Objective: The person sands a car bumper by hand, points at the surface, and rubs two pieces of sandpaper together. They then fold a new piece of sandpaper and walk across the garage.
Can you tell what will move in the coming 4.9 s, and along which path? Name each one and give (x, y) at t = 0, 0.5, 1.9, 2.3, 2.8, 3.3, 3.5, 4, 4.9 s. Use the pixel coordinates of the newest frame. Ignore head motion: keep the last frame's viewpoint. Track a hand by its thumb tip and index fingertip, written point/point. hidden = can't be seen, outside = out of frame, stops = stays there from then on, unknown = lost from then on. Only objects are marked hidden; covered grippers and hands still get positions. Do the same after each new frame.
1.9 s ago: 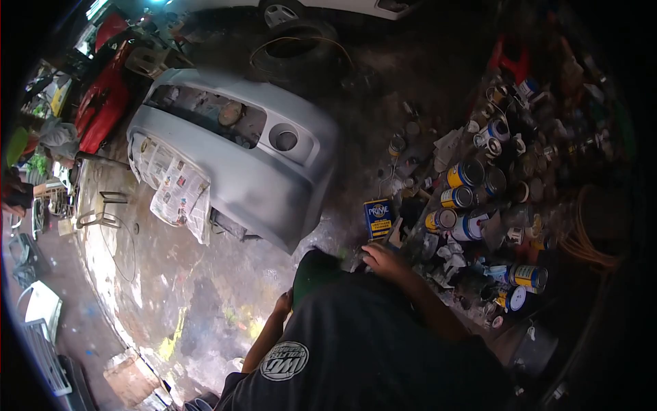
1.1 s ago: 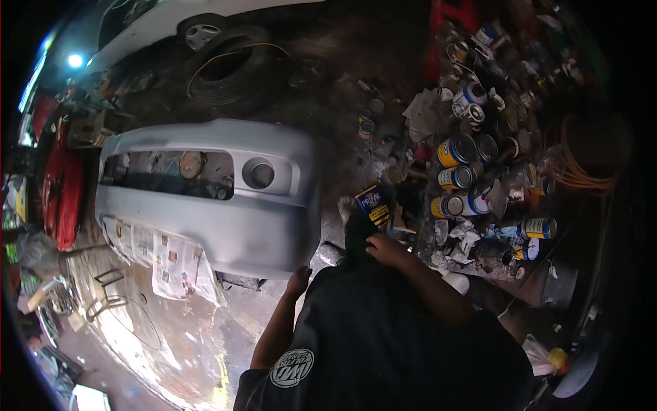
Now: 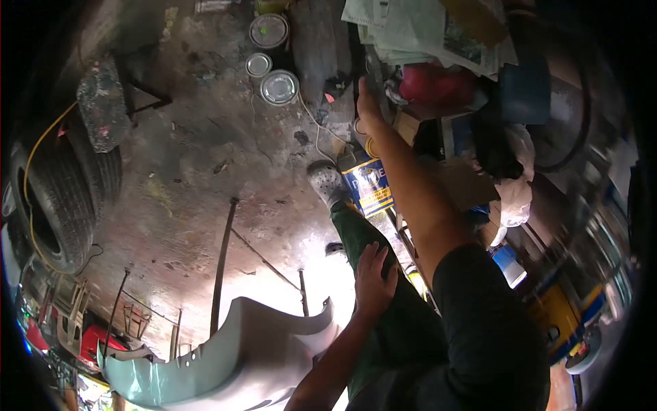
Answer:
left hand: (395, 268)/(384, 249) (398, 251)/(393, 234) outside outside outside outside outside outside outside
right hand: (359, 79)/(358, 85) (357, 65)/(359, 65) outside outside outside outside outside outside outside

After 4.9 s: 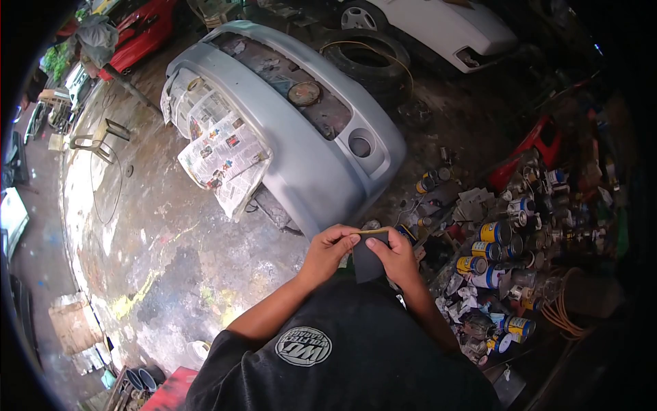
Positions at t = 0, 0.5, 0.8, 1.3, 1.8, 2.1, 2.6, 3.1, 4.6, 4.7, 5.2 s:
sandpaper sheet, black with yellow backing: (370, 254) (360, 256) (357, 255) (353, 255) (335, 251) (313, 258) (207, 265) (133, 273) hidden (152, 153) (126, 115)
left hand: (356, 237)/(361, 234) (352, 233)/(354, 237) (351, 231)/(351, 235) (342, 235)/(343, 235) (315, 236)/(315, 236) (287, 247)/(290, 247) (181, 262)/(185, 263) (118, 288)/(109, 267) (79, 158)/(81, 156) (80, 152)/(82, 150) (93, 152)/(95, 153)
right hand: (370, 240)/(368, 236) (376, 232)/(374, 242) (375, 232)/(372, 246) (363, 246)/(369, 258) (338, 253)/(354, 258) (323, 266)/(335, 270) (221, 272)/(234, 274) (139, 271)/(141, 276) (135, 145)/(139, 144) (146, 149)/(153, 151) (121, 116)/(128, 118)

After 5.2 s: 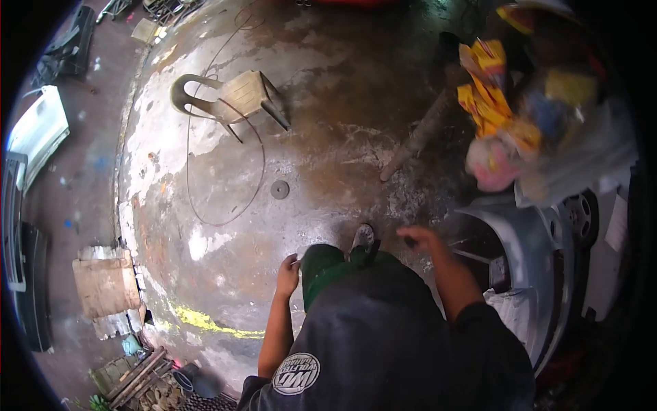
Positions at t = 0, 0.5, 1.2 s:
left hand: (298, 264)/(296, 257) (273, 248)/(273, 253) (288, 117)/(289, 123)
right hand: (397, 234)/(399, 234) (334, 148)/(343, 141) (390, 116)/(391, 119)

